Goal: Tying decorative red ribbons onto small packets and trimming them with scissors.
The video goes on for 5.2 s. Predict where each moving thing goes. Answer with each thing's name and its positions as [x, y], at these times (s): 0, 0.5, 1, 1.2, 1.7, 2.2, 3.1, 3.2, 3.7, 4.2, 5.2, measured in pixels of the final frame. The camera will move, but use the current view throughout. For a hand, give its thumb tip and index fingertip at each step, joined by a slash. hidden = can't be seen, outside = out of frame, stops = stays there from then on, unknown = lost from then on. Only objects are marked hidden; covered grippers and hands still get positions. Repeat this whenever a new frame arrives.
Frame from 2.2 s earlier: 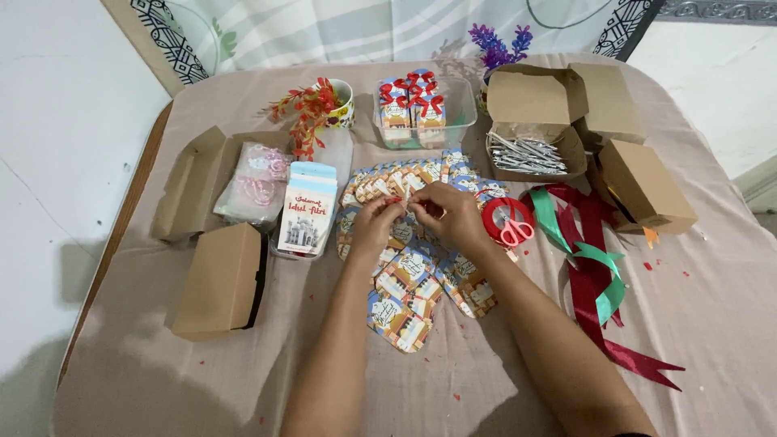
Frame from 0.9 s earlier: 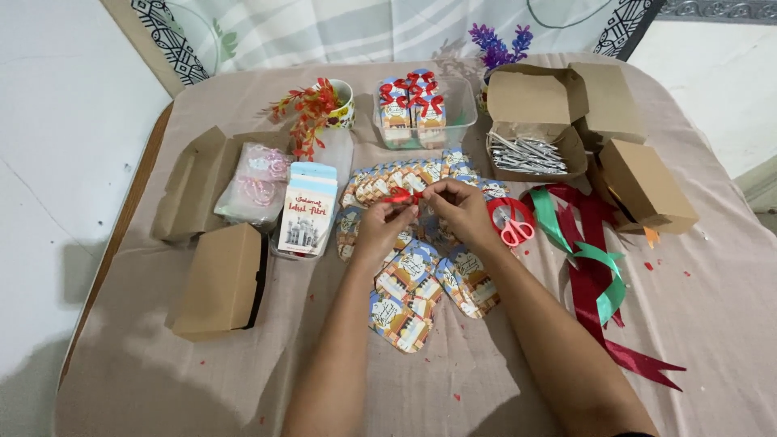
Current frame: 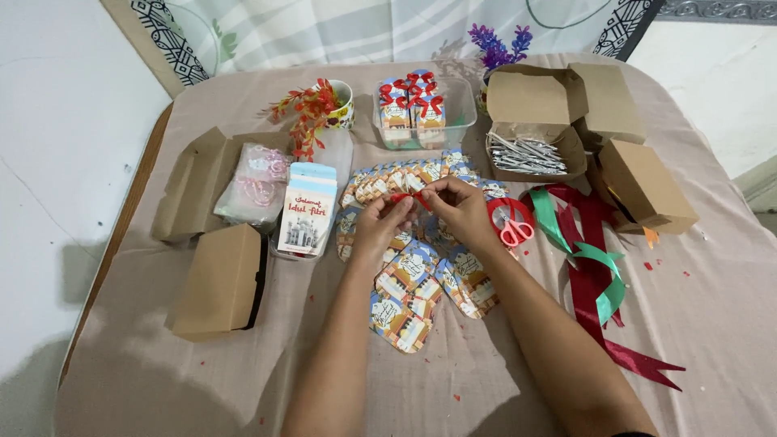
right hand: [422, 194]/[422, 192] [432, 184]/[422, 183] [423, 200]/[424, 204] [421, 192]/[425, 194] [412, 203]/[412, 195] [414, 201]/[414, 197] [413, 203]/[411, 199] [413, 205]/[414, 199] [414, 208]/[416, 205] [417, 208]/[418, 205] [410, 214]/[410, 196]

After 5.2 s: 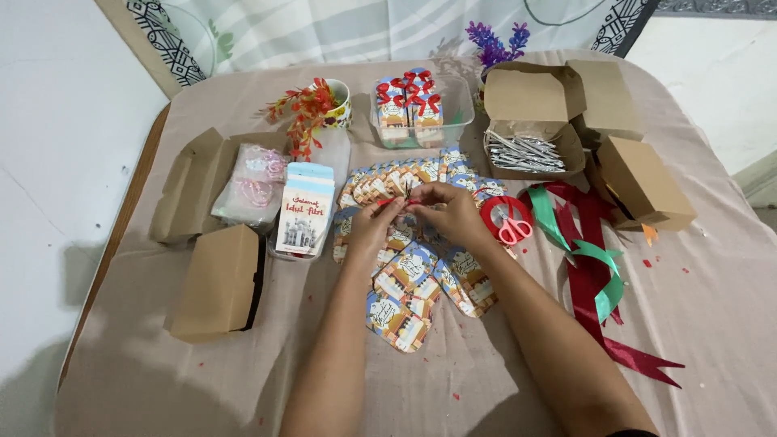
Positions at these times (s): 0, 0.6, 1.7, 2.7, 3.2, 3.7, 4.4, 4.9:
left hand: [403, 201]/[401, 211] [406, 202]/[404, 202] [401, 195]/[403, 200] [403, 195]/[402, 202] [410, 201]/[409, 202] [408, 200]/[407, 205] [416, 210]/[414, 209] [418, 210]/[414, 210]
right hand: [408, 213]/[408, 195] [418, 193]/[415, 192] [412, 199]/[413, 186] [410, 199]/[411, 194] [409, 209]/[410, 191] [408, 211]/[411, 196] [418, 198]/[418, 198] [418, 200]/[418, 199]

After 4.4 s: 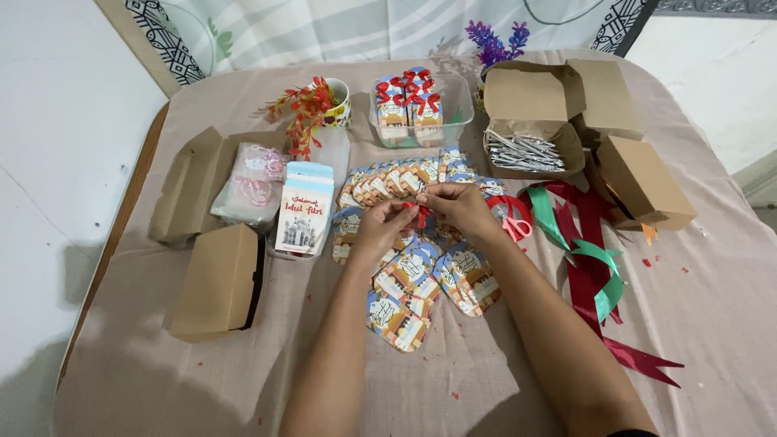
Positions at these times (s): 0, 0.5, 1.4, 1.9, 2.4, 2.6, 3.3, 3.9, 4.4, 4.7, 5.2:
small red ribbon bow with twist tie: [414, 210] [414, 208] [409, 203] [404, 199] [404, 198] [405, 197] [406, 198] [408, 200] [412, 200] [405, 195] [405, 196]
right hand: [417, 198]/[418, 197] [418, 199]/[417, 199] [421, 193]/[418, 184] [419, 204]/[417, 200] [420, 194]/[419, 193] [417, 193]/[418, 189] [422, 190]/[420, 190] [406, 201]/[407, 191] [422, 184]/[420, 177] [415, 198]/[414, 198] [417, 200]/[414, 199]

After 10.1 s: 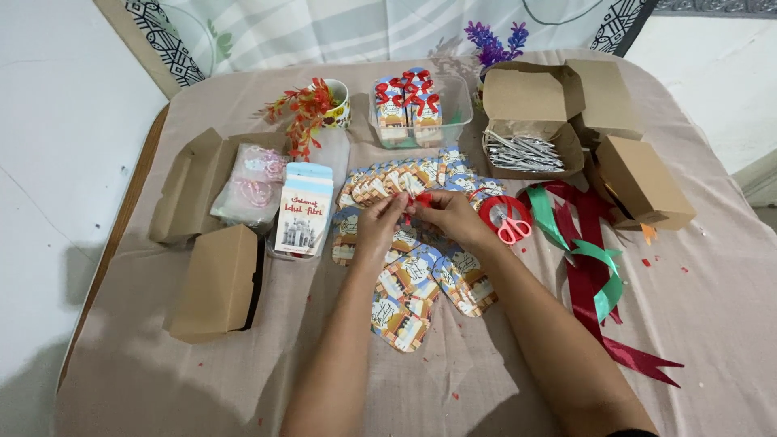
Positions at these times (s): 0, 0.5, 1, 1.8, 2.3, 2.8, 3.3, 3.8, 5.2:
left hand: [407, 195]/[406, 196] [407, 203]/[410, 202] [420, 213]/[419, 208] [401, 202]/[402, 199] [402, 206]/[404, 200] [400, 202]/[402, 198] [401, 204]/[401, 199] [402, 203]/[402, 197] [403, 207]/[409, 202]
right hand: [407, 208]/[411, 212] [423, 188]/[417, 190] [421, 195]/[422, 201] [411, 201]/[411, 193] [412, 204]/[408, 197] [412, 204]/[409, 199] stops

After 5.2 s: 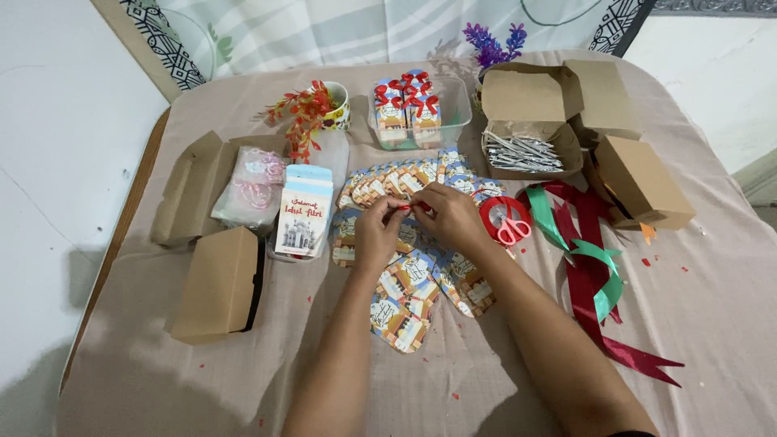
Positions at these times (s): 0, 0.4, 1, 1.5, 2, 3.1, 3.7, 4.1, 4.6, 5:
left hand: [402, 208]/[408, 203] [404, 208]/[408, 202] [401, 203]/[404, 196] [385, 192]/[393, 191] [416, 211]/[399, 194] [414, 210]/[403, 193] [417, 207]/[404, 199] [408, 206]/[399, 196] [404, 203]/[403, 198] [402, 203]/[399, 197]
right hand: [414, 209]/[413, 201] [414, 208]/[413, 200] [413, 199]/[413, 191] [412, 203]/[410, 196] [414, 201]/[409, 195] [417, 198]/[416, 188] [413, 201]/[408, 190] [417, 200]/[412, 183] [421, 193]/[420, 183] [426, 189]/[418, 184]

